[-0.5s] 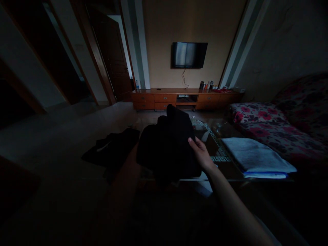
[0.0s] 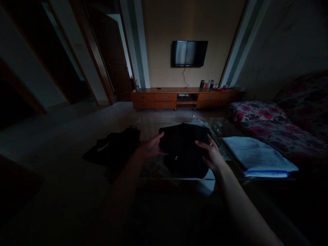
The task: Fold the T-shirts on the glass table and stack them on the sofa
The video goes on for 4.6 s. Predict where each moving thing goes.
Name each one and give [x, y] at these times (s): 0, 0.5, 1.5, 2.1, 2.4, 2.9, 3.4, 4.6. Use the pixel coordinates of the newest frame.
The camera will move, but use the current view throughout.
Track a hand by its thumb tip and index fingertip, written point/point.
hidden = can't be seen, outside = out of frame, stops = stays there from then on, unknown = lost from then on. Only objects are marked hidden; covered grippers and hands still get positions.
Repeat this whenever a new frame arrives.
black T-shirt with chest print: [184, 148] [178, 152] [184, 169] [193, 163] [179, 160] [168, 159] [177, 140] [172, 153]
right hand: [196, 140]/[198, 131] [201, 138]/[200, 139] [191, 152]/[183, 147] [207, 144]/[204, 140] [203, 142]/[204, 143] [203, 149]/[203, 145] [235, 130]/[233, 126] [275, 95]/[268, 101]

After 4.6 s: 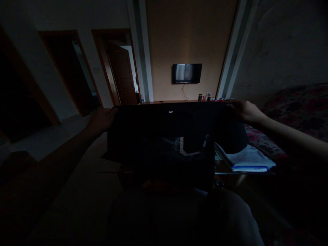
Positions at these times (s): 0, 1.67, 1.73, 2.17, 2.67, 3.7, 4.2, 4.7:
black T-shirt with chest print: [172, 145] [170, 147] [171, 150] [173, 158] [173, 163] [176, 165] stops
left hand: [119, 109]/[116, 121] [145, 120]/[140, 115] [149, 125]/[144, 118] [159, 151]/[159, 145] [163, 163]/[161, 155] [151, 140]/[149, 142] [145, 138]/[146, 138] [149, 135]/[148, 135]

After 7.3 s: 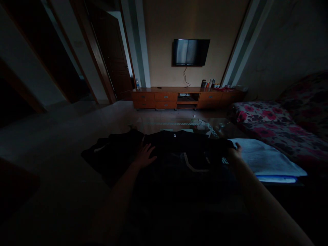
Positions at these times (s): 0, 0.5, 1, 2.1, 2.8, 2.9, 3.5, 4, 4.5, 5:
black T-shirt with chest print: [178, 168] [179, 168] hidden [177, 168] [177, 166] [177, 167] [175, 161] [176, 160] [174, 160] [175, 158]

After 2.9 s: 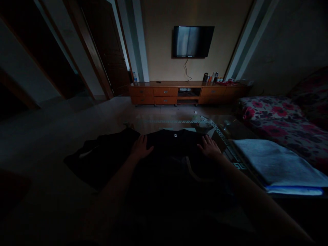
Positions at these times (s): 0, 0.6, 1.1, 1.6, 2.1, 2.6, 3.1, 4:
black T-shirt with chest print: [178, 172] [175, 164] [177, 165] [174, 165] [176, 161] [176, 164] [180, 168] [183, 169]
left hand: [152, 147]/[146, 137] [155, 131]/[150, 127] [153, 141]/[151, 136] [150, 151]/[146, 142] [151, 143]/[148, 135] [145, 154]/[146, 149] [118, 202]/[134, 192] [115, 201]/[127, 185]
right hand: [199, 144]/[203, 137] [194, 131]/[199, 126] [197, 139]/[198, 135] [199, 149]/[200, 140] [197, 142]/[197, 134] [200, 149]/[201, 144] [244, 206]/[231, 188] [266, 196]/[248, 181]

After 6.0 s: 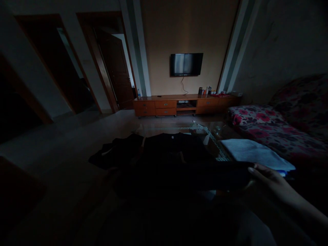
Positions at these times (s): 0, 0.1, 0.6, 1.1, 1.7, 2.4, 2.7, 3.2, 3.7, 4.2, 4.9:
black T-shirt with chest print: [177, 167] [176, 166] [176, 159] [176, 159] [176, 153] [177, 152] [177, 152] [177, 153] [178, 157] stops
left hand: [119, 169]/[119, 167] [127, 160]/[126, 162] [142, 149]/[140, 154] [146, 153]/[143, 151] [155, 156]/[154, 150] [172, 163]/[173, 154] [173, 164]/[171, 154] [155, 163]/[150, 154] [153, 169]/[148, 159] [171, 157]/[169, 149] [150, 157]/[146, 149]
right hand: [248, 170]/[253, 176] [238, 162]/[243, 167] [212, 148]/[214, 152] [209, 150]/[211, 149] [200, 156]/[200, 150] [173, 159]/[174, 152] [174, 161]/[177, 153] [205, 163]/[207, 153] [206, 165]/[208, 156] [169, 157]/[172, 149] [205, 156]/[205, 147]

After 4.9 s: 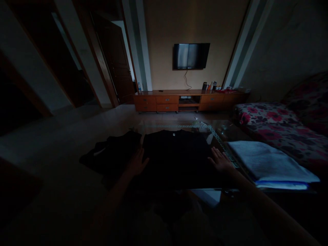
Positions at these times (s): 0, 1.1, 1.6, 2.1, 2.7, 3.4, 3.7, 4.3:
black T-shirt with chest print: [177, 160] [178, 162] [177, 163] [177, 167] [175, 164] [177, 170] stops
left hand: [148, 158]/[144, 150] [143, 170]/[139, 160] [147, 142]/[146, 140] [149, 136]/[147, 133] [148, 134]/[150, 133] [135, 168]/[141, 165] [147, 172]/[159, 165] [146, 177]/[156, 170]
right hand: [210, 159]/[210, 150] [212, 172]/[213, 161] [207, 141]/[206, 138] [199, 136]/[199, 133] [199, 133]/[198, 130] [218, 168]/[214, 165] [204, 172]/[198, 169] [206, 177]/[201, 173]

